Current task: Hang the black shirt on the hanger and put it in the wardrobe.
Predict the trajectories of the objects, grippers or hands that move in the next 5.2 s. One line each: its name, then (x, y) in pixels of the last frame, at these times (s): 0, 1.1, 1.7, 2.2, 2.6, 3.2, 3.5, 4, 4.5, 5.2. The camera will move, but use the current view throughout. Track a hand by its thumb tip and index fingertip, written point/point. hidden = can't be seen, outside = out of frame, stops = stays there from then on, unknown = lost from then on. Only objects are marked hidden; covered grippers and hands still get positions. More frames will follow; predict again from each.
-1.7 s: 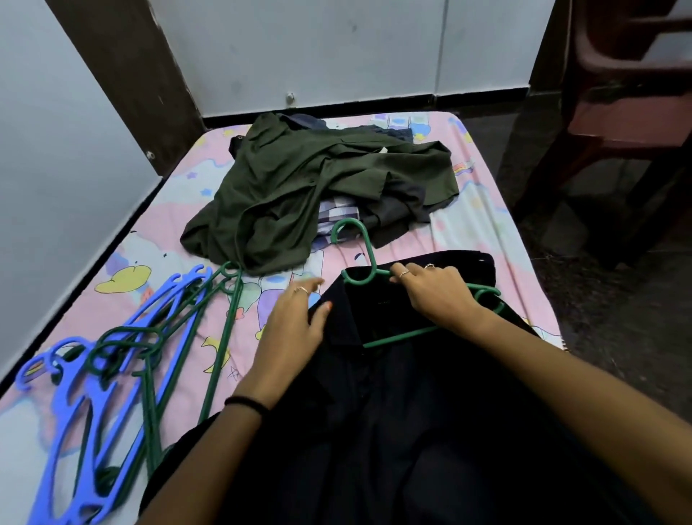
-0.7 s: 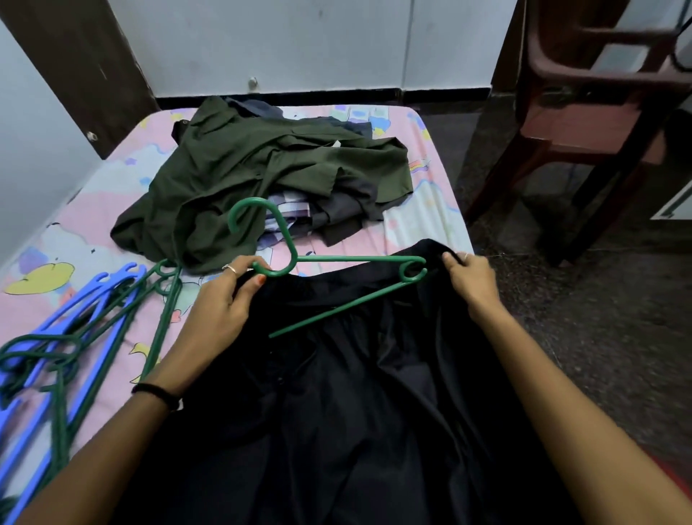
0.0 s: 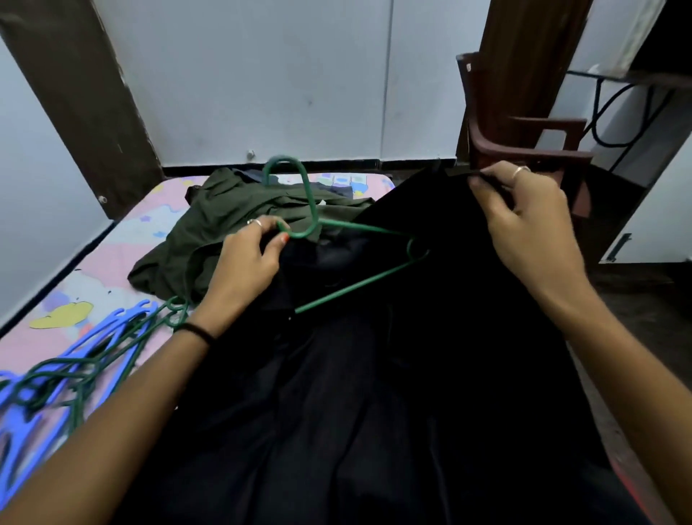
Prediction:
black button-up shirt: (373, 379) (299, 449) (293, 447) (285, 437) (283, 440) (282, 441) (283, 443) (282, 439) stops
green plastic hanger: (317, 227) (294, 321) stops
left hand: (284, 236)/(288, 229) (261, 376)/(263, 377) (278, 361)/(274, 363) (280, 360)/(283, 357) (281, 359)/(284, 356) (281, 360)/(284, 357) (281, 360)/(283, 359) (280, 359)/(281, 356) (289, 358)/(286, 362) (277, 353)/(278, 354)
right hand: (471, 177)/(458, 178) (309, 379)/(323, 370) (315, 366)/(317, 366) (287, 360)/(288, 360) (291, 358)/(289, 356) (287, 360)/(287, 359) (289, 361)/(288, 357) (288, 357)/(283, 359) (291, 362)/(290, 363) (282, 358)/(282, 359)

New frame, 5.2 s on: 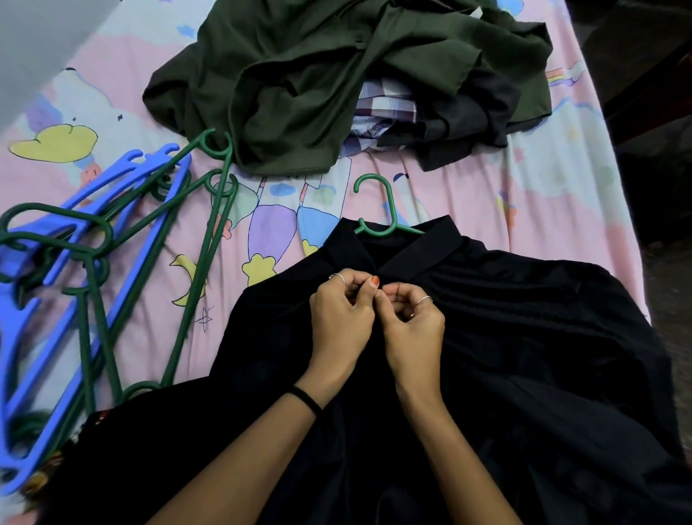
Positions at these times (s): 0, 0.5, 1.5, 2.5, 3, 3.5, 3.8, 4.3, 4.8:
black button-up shirt: (373, 406) (373, 406) (373, 401) (393, 523) outside outside outside (397, 487) (391, 482)
left hand: (369, 278)/(373, 282) (371, 280)/(376, 277) (375, 280)/(357, 283) (242, 412)/(178, 408) outside outside (387, 407)/(387, 392) (376, 384)/(378, 378) (366, 390)/(377, 387)
right hand: (378, 290)/(379, 292) (386, 291)/(383, 296) (389, 284)/(390, 287) (571, 454)/(548, 399) (668, 435)/(647, 404) outside (432, 436)/(441, 415) (414, 405)/(418, 386) (406, 421)/(412, 408)

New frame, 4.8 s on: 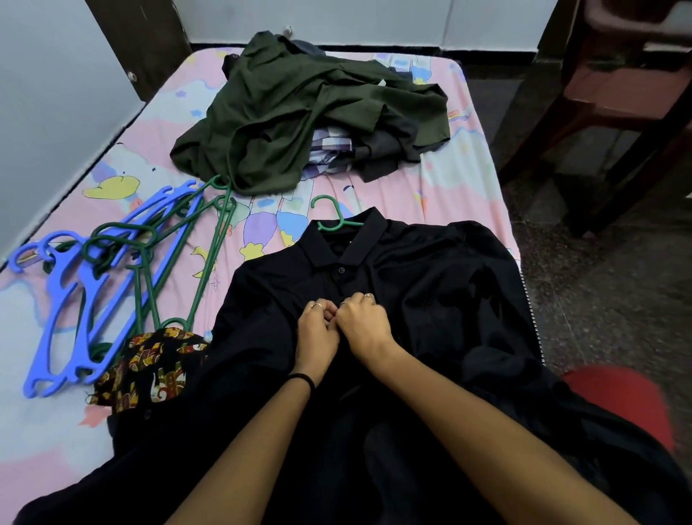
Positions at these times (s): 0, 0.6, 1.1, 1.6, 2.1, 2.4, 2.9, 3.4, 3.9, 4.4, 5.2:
black button-up shirt: (351, 379) (355, 374) (353, 375) (350, 382) (351, 383) (349, 378) (355, 385) (360, 395) (362, 399) (367, 397) (369, 398)
left hand: (329, 319)/(337, 315) (339, 310)/(340, 305) (339, 313)/(340, 306) (335, 315)/(338, 307) (338, 310)/(335, 309) (337, 310)/(334, 308) (332, 318)/(335, 320) (341, 358)/(339, 359) (347, 342)/(353, 340) (351, 339)/(354, 333) (351, 323)/(355, 322)
right hand: (358, 336)/(362, 327) (351, 306)/(351, 300) (346, 307)/(347, 305) (348, 309)/(346, 312) (341, 313)/(344, 316) (343, 310)/(343, 310) (368, 339)/(374, 337) (362, 345)/(360, 336) (359, 340)/(361, 336) (366, 331)/(363, 347) (358, 326)/(362, 327)

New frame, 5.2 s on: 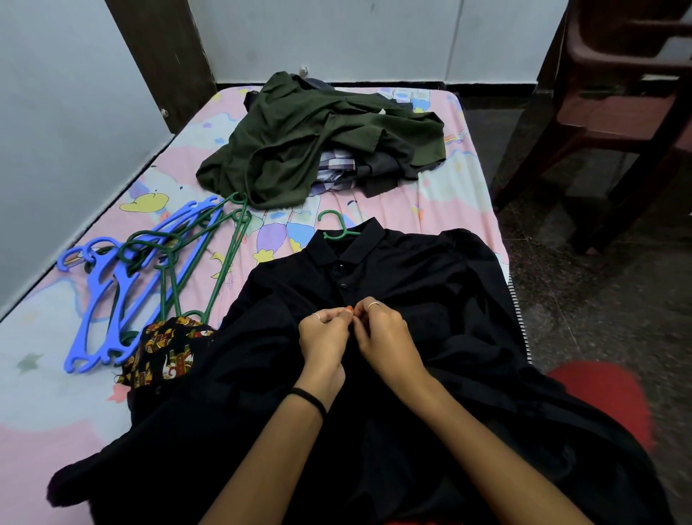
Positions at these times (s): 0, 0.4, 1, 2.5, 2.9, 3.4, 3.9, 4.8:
black button-up shirt: (362, 379) (361, 378) (365, 372) (353, 388) (346, 391) (375, 396) (373, 404) (394, 370)
left hand: (347, 313)/(351, 312) (349, 310)/(340, 307) (359, 260)/(351, 256) (246, 428)/(217, 416) (183, 427)/(160, 411) (388, 332)/(374, 325) (416, 357)/(410, 354) (411, 310)/(418, 295)
right hand: (353, 314)/(357, 315) (357, 310)/(358, 315) (370, 303)/(383, 296) (520, 433)/(504, 410) (515, 413)/(514, 405) (418, 340)/(409, 336) (435, 372)/(411, 340) (443, 314)/(425, 287)

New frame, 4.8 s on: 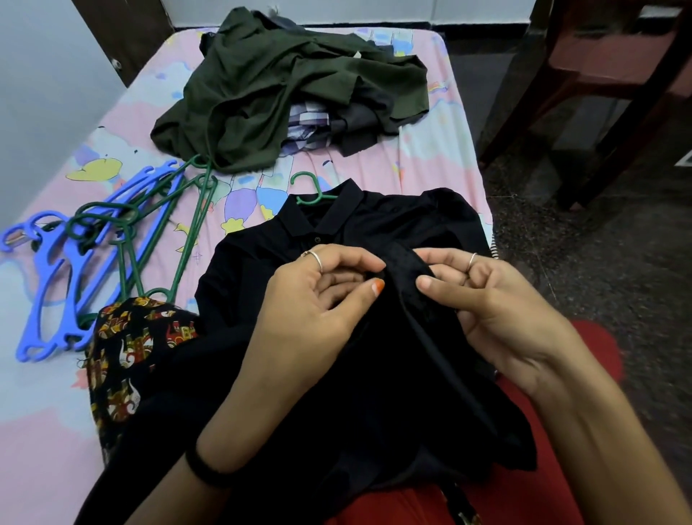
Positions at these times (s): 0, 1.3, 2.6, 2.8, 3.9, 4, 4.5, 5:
black button-up shirt: (362, 352) (379, 365) (372, 363) (371, 370) (351, 350) (348, 351) (345, 353) (343, 354)
left hand: (381, 285)/(387, 269) (395, 292)/(400, 283) (379, 291)/(385, 279) (391, 287)/(387, 280) (359, 306)/(356, 289) (348, 309)/(349, 298) (348, 289)/(353, 299) (369, 289)/(363, 279)
right hand: (416, 288)/(398, 258) (414, 283)/(421, 283) (384, 300)/(386, 297) (378, 296)/(382, 297) (444, 291)/(435, 289) (447, 296)/(434, 295) (458, 291)/(453, 285) (457, 287)/(448, 285)

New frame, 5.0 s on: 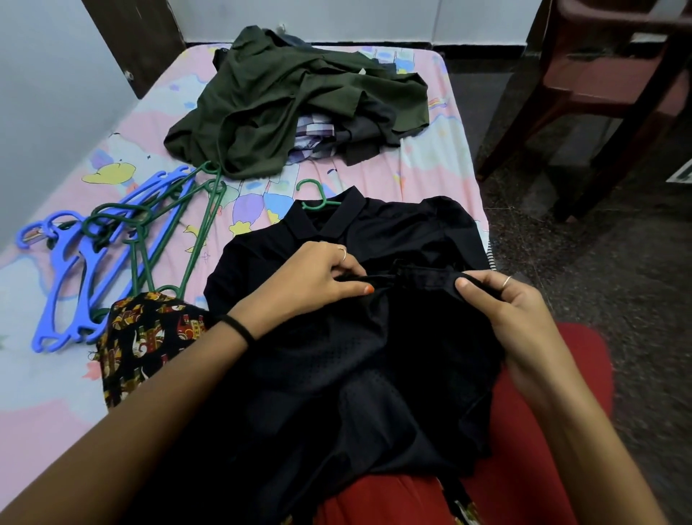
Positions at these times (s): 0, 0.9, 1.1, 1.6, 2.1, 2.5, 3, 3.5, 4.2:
black button-up shirt: (346, 346) (339, 367) (336, 351) (345, 310) (343, 298) (342, 297) (332, 249) outside outside
green plastic hanger: (324, 202) (324, 202) (324, 202) (317, 195) (324, 201) (331, 189) (356, 102) hidden hidden
left hand: (372, 285)/(366, 276) (362, 320)/(362, 339) (288, 244)/(292, 250) (242, 239)/(233, 245) (230, 235)/(230, 239) (215, 242)/(219, 243) (193, 177)/(196, 177) unknown
right hand: (454, 283)/(446, 281) (377, 376)/(386, 396) (363, 272)/(374, 291) (340, 189)/(346, 190) (348, 200)/(346, 180) (357, 190)/(357, 187) (375, 119)/(377, 103) unknown

